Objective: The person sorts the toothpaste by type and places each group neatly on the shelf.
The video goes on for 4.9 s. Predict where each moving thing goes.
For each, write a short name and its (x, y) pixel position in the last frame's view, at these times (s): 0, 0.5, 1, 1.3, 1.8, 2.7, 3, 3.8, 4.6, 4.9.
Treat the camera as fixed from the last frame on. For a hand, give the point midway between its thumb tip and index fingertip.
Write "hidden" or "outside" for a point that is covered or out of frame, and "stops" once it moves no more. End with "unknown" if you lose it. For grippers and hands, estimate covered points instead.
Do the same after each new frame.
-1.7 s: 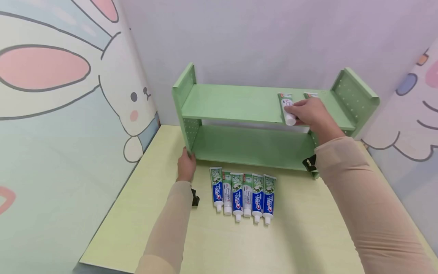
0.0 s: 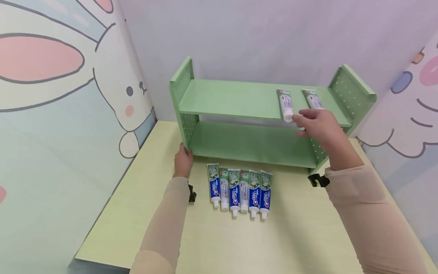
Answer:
right hand: (298, 112) (298, 126) (296, 141) (293, 150) (286, 160) (278, 176) (275, 183) (272, 199) (269, 202) (268, 203)

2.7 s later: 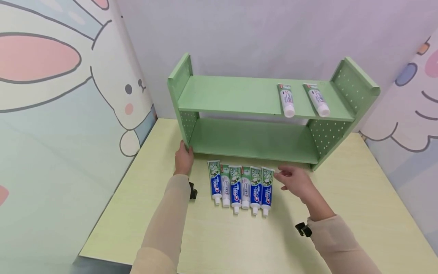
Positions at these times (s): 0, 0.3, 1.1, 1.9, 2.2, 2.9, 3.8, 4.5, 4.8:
blue and green Crest toothpaste tube: (267, 190) (267, 190) (267, 190) (267, 191) (267, 191) (267, 191) (269, 191) (275, 187) (279, 184)
right hand: (279, 173) (276, 180) (273, 196) (270, 200) (269, 200) (269, 200) (273, 200) (279, 195) (283, 192)

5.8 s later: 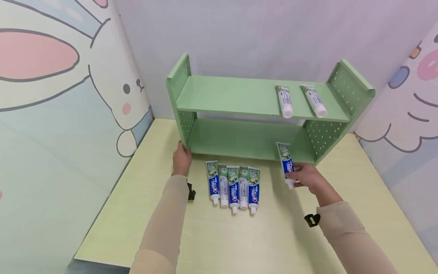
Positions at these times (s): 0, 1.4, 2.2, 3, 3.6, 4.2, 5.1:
blue and green Crest toothpaste tube: (287, 164) (292, 150) (290, 146) stops
right hand: (291, 173) (298, 156) (295, 151) (294, 151) (294, 157) (297, 166) (286, 176)

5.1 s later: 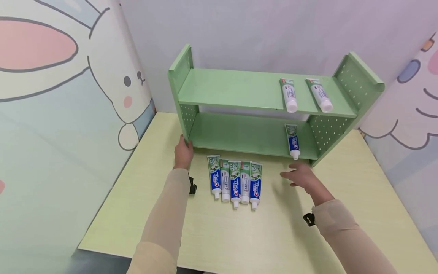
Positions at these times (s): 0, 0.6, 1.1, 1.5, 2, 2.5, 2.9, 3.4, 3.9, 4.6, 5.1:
blue and green Crest toothpaste tube: (255, 186) (255, 186) (255, 186) (255, 186) (256, 186) (255, 186) (256, 186) (258, 185) (261, 181) (263, 174) (265, 162)
right hand: (289, 172) (276, 178) (268, 184) (264, 187) (260, 189) (257, 191) (259, 190) (262, 188) (265, 183) (267, 176) (270, 164)

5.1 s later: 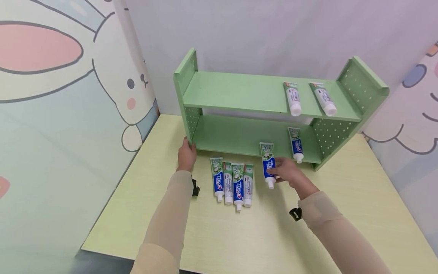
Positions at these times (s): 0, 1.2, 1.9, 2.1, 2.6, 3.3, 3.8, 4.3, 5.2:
blue and green Crest toothpaste tube: (268, 165) (273, 148) (273, 144) stops
right hand: (273, 167) (279, 149) (279, 145) (279, 144) (280, 143) (281, 149) (279, 159) (276, 172) (263, 185)

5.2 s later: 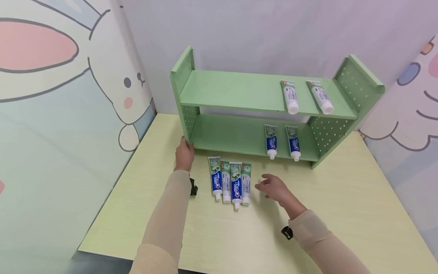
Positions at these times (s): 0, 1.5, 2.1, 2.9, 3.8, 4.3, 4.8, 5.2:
white and green toothpaste tube: (246, 183) (246, 184) (246, 185) (250, 184) (253, 180) (252, 170) (252, 161) (253, 152)
right hand: (261, 183) (249, 192) (249, 192) (253, 193) (256, 188) (256, 179) (257, 170) (259, 163)

